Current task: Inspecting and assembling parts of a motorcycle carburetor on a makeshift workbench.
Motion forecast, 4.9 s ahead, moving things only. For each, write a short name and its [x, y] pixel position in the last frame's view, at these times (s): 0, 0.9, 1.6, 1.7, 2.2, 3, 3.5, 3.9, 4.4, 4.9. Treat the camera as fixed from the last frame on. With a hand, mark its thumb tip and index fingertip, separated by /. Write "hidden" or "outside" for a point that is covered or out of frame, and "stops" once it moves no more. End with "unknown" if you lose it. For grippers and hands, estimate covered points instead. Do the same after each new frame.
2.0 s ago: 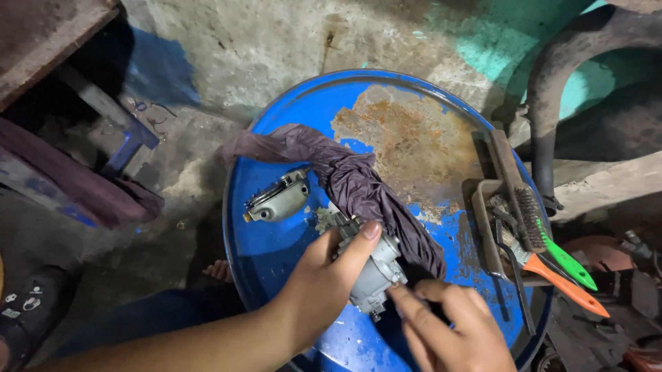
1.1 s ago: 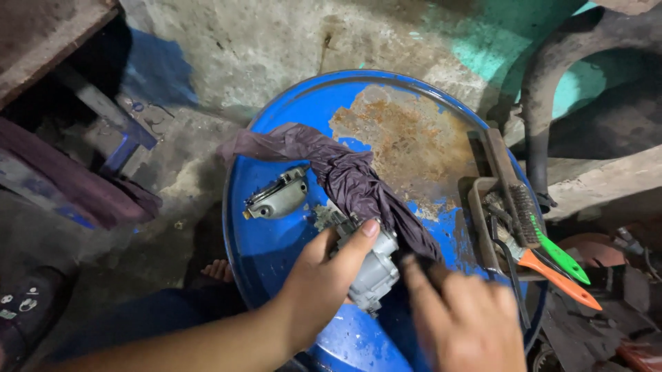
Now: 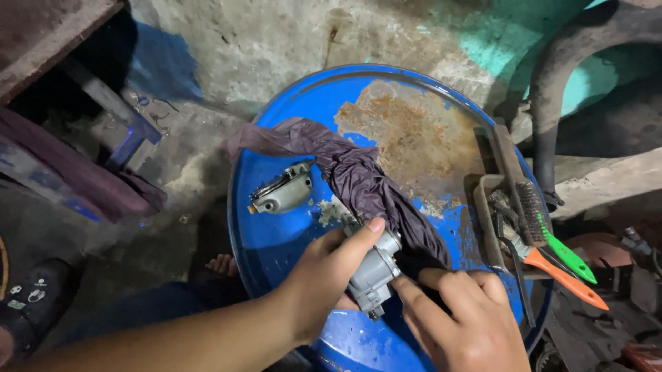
grey metal carburetor body: [370, 271] [363, 280] [364, 283] [365, 284] [368, 306] [364, 308] [367, 323] [373, 302] [375, 305] [374, 316]
left hand: [379, 218]/[384, 242] [352, 205]/[381, 249] [364, 213]/[385, 235] [367, 210]/[390, 246] [391, 240]/[405, 262] [391, 253]/[383, 260] [398, 276]/[396, 262] [390, 234]/[393, 271] [391, 235]/[392, 257] [393, 241]/[401, 282]
right hand: [403, 303]/[397, 277] [416, 318]/[392, 300] [410, 292]/[401, 259] [425, 285]/[417, 251] [430, 285]/[407, 261] [420, 292]/[405, 276] [410, 296]/[402, 285] [455, 266]/[444, 258] [431, 297]/[420, 259] [428, 288]/[416, 261]

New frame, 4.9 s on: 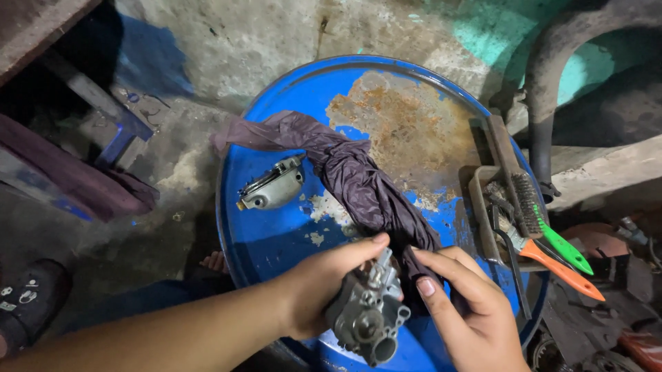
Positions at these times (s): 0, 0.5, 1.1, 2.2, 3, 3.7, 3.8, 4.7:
grey metal carburetor body: [368, 312] [369, 315] [363, 318] [381, 316] [384, 290] [374, 287] [374, 284] [374, 276]
left hand: [387, 235]/[396, 277] [387, 241]/[384, 278] [391, 253]/[380, 274] [417, 265]/[398, 309] [409, 344]/[392, 252] [379, 334]/[370, 265] [375, 338]/[377, 240] [385, 320]/[382, 216]
right hand: [423, 282]/[410, 256] [417, 295]/[403, 271] [416, 283]/[408, 254] [424, 266]/[415, 287] [441, 330]/[406, 300] [405, 331]/[381, 302] [399, 339]/[375, 301] [430, 301]/[418, 267]

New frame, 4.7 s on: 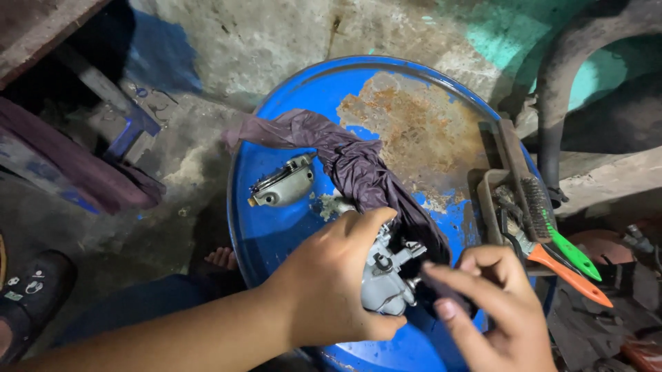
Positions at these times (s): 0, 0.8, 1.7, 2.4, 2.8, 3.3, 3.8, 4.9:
grey metal carburetor body: [386, 274] [398, 279] [383, 260] [386, 251] [380, 257] stops
left hand: [396, 318]/[395, 215] [425, 336]/[422, 249] [401, 236]/[397, 237] [411, 253]/[396, 224] [405, 244]/[392, 225] [405, 247]/[395, 225] [396, 241]/[396, 234] [393, 232]/[406, 246]
right hand: [441, 301]/[430, 267] [454, 291]/[464, 240] [429, 307]/[418, 266] [422, 316]/[394, 291] [420, 311]/[399, 280] [425, 309]/[408, 272] [441, 294]/[433, 252] [432, 311]/[412, 271]

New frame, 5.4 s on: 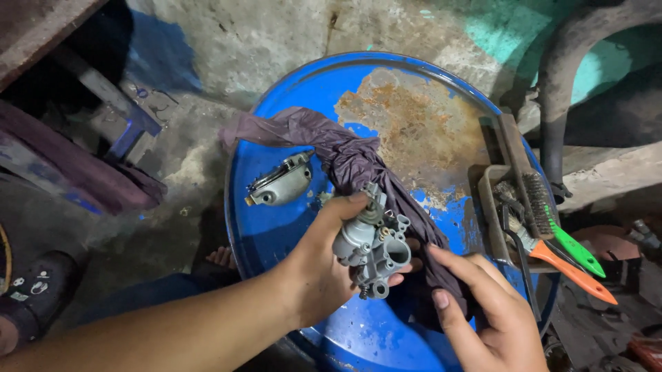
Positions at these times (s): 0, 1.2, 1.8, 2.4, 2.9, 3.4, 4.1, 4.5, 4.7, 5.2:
left hand: [363, 197]/[404, 231] [341, 193]/[426, 247] [345, 190]/[412, 229] [361, 203]/[415, 228] [359, 203]/[414, 230] [363, 203]/[413, 242] [373, 210]/[404, 229] [384, 212]/[403, 229] [382, 213]/[402, 233] [378, 216]/[387, 226]
right hand: [436, 293]/[430, 251] [415, 311]/[402, 288] [419, 301]/[409, 275] [424, 301]/[413, 274] [418, 311]/[411, 296] unknown

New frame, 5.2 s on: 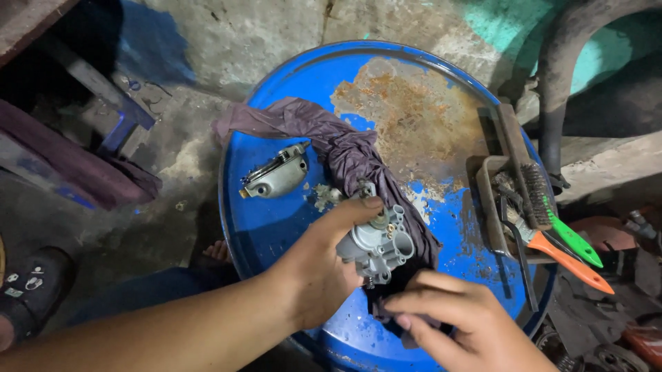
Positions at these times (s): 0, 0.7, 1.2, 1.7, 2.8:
grey metal carburetor body: [374, 236] [360, 217] [360, 217] [360, 221] [382, 234]
left hand: [377, 207]/[386, 217] [355, 177]/[381, 193] [338, 168]/[367, 190] [345, 176]/[366, 182] [357, 193]/[400, 202]
right hand: [400, 314]/[381, 303] [395, 299]/[381, 273] [407, 297]/[381, 272] [405, 293]/[387, 263] [427, 274]/[430, 270]

